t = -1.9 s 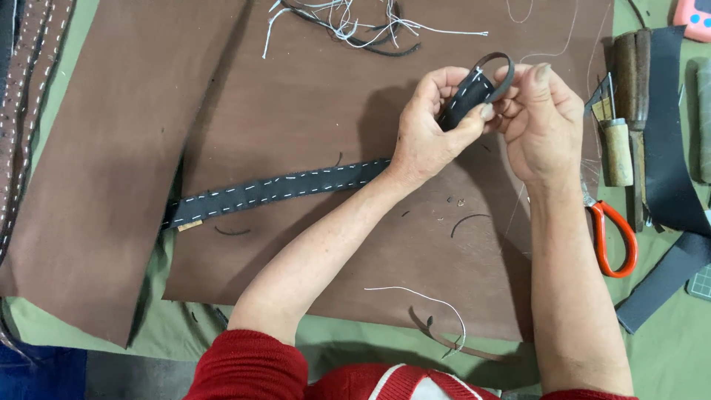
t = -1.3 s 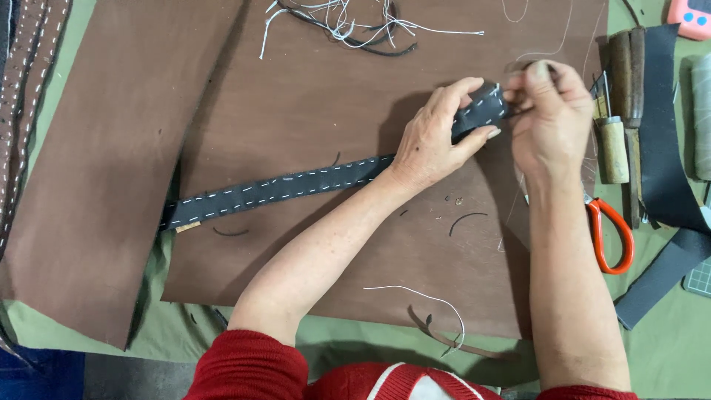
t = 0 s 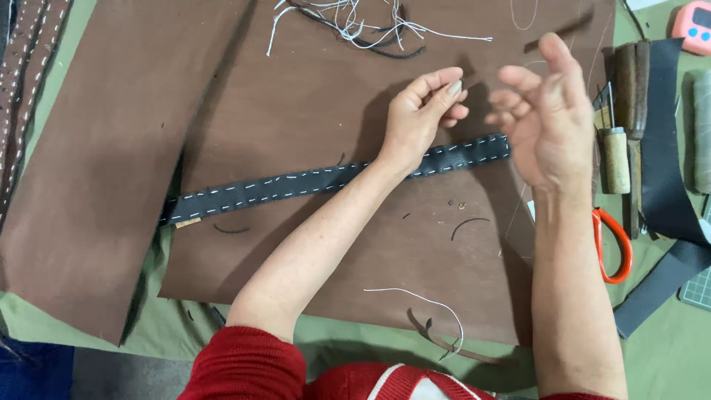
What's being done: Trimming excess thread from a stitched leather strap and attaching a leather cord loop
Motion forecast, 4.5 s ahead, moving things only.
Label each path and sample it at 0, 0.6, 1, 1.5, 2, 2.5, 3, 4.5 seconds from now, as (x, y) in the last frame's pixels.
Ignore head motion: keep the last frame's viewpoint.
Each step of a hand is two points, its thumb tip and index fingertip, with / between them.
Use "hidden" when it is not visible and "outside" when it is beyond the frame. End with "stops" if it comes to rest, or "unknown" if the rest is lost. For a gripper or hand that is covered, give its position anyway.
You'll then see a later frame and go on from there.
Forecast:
thin dark leather strip: (559, 31) (495, 78) (473, 81) (450, 82) (442, 68) (449, 74) (455, 86) (456, 75)
left hand: (457, 85)/(459, 73) (476, 100)/(473, 90) (472, 89)/(473, 79) (449, 70)/(452, 72) (445, 71)/(447, 72) (452, 79)/(452, 79) (449, 74)/(435, 54) (472, 102)/(466, 110)
right hand: (547, 75)/(537, 48) (493, 94)/(491, 87) (472, 106)/(469, 104) (470, 105)/(478, 93) (447, 123)/(459, 98) (460, 108)/(466, 96) (467, 106)/(465, 106) (469, 103)/(462, 98)

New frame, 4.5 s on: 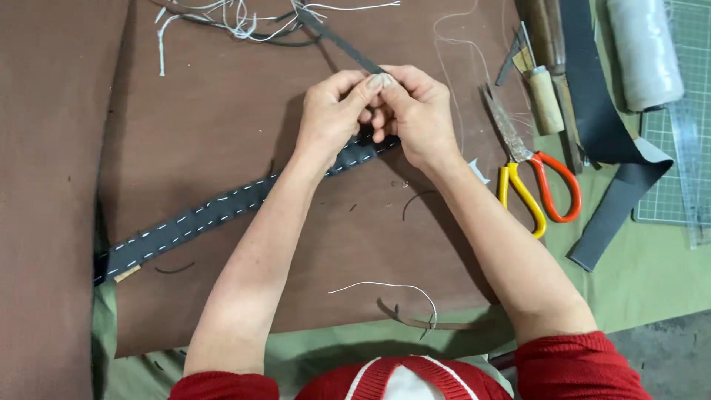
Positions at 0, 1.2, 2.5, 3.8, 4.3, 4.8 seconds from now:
thin dark leather strip: (355, 54) (320, 42) (339, 32) (282, 9) (287, 9) (289, 10)
scissors with yellow and red handles: (520, 156) (531, 175) (387, 16) (360, 81) stops
left hand: (378, 79)/(376, 88) (334, 64)/(336, 40) (356, 67)/(350, 45) (302, 35)/(292, 17) (307, 39)/(297, 20) (308, 38)/(297, 20)
right hand: (378, 80)/(370, 77) (551, 237)/(557, 203) (361, 57)/(375, 2) (345, 129)/(355, 70) (344, 121)/(358, 71) (347, 118)/(358, 80)

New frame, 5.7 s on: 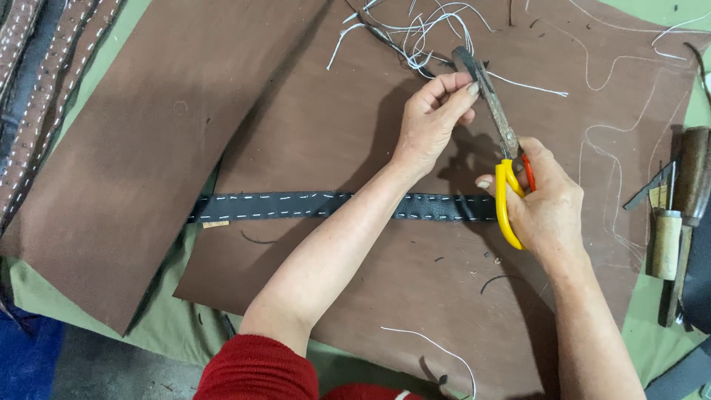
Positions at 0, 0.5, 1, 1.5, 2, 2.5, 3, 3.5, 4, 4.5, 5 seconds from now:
thin dark leather strip: (469, 67) (470, 70) (469, 70) (469, 70) (471, 71) (479, 80) (479, 79) (479, 82) (481, 81) (486, 89) (477, 83)
left hand: (474, 90)/(475, 82) (475, 96)/(481, 90) (474, 93)/(480, 87) (469, 89)/(474, 83) (472, 87)/(477, 82) (480, 97)/(485, 95) (478, 95)/(484, 92) (475, 92)/(482, 91) (477, 92)/(483, 91) (482, 98)/(486, 97) (470, 89)/(477, 83)
right hand: (479, 178)/(507, 151) (480, 179)/(511, 156) (481, 180)/(511, 165) (476, 180)/(511, 153) (479, 178)/(510, 167) (477, 181)/(516, 156) (482, 179)/(512, 164) (477, 184)/(516, 154) (479, 178)/(510, 160) (480, 177)/(516, 154) (474, 177)/(511, 156)

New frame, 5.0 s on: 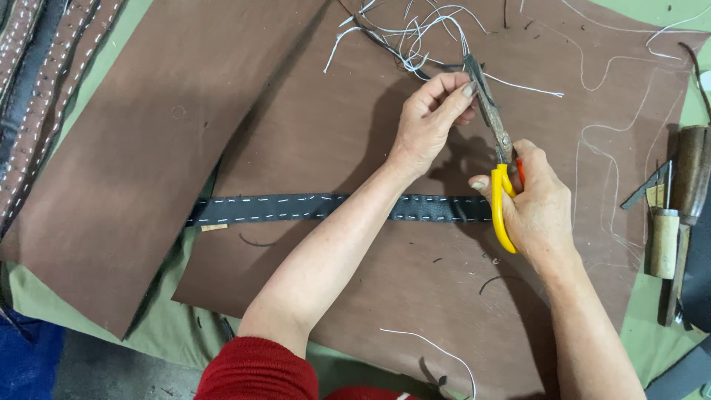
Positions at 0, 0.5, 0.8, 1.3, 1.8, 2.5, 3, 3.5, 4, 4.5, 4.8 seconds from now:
thin dark leather strip: (474, 84) (475, 85) (476, 86) (482, 92) (487, 97) (483, 97) (484, 97) (481, 95) (476, 97) (479, 97) (483, 102)
left hand: (468, 90)/(474, 84) (468, 90)/(474, 82) (471, 91)/(477, 87) (476, 93)/(479, 90) (482, 97)/(484, 96) (478, 93)/(479, 91) (481, 97)/(483, 95) (481, 95)/(481, 95) (476, 92)/(477, 96) (477, 92)/(478, 96) (482, 96)/(484, 98)

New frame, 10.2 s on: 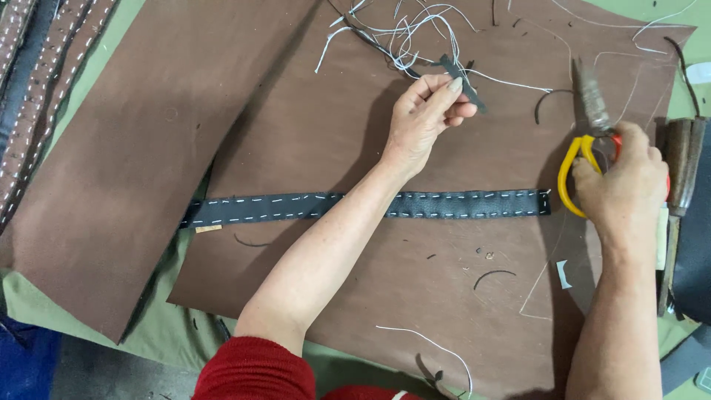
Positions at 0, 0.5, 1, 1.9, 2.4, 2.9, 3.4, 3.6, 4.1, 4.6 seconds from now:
black leather strap with white stitching: (331, 203) (331, 203) (331, 203) (331, 203) (331, 203) (331, 203) (331, 203) (331, 203) (331, 203) (381, 204)
thin dark leather strip: (462, 84) (465, 82) (473, 86) (531, 120) (526, 97) (518, 113) (496, 101) (511, 100) (531, 89) (659, 89)
left hand: (457, 84)/(455, 86) (467, 88)/(466, 89) (463, 87)/(465, 71) (501, 148)/(505, 126) (486, 117)/(496, 91) (490, 123)/(496, 97) (485, 111)/(486, 90) (489, 115)/(488, 99) (497, 131)/(500, 116) (526, 201)/(505, 186)
right hand: (585, 161)/(615, 129) (476, 118)/(472, 106) (502, 114)/(496, 111) (550, 101)/(579, 71) (542, 103)/(545, 93) (529, 106)/(532, 105) (512, 114)/(511, 98) (498, 119)/(498, 105) (513, 107)/(512, 107) (632, 87)/(624, 103)

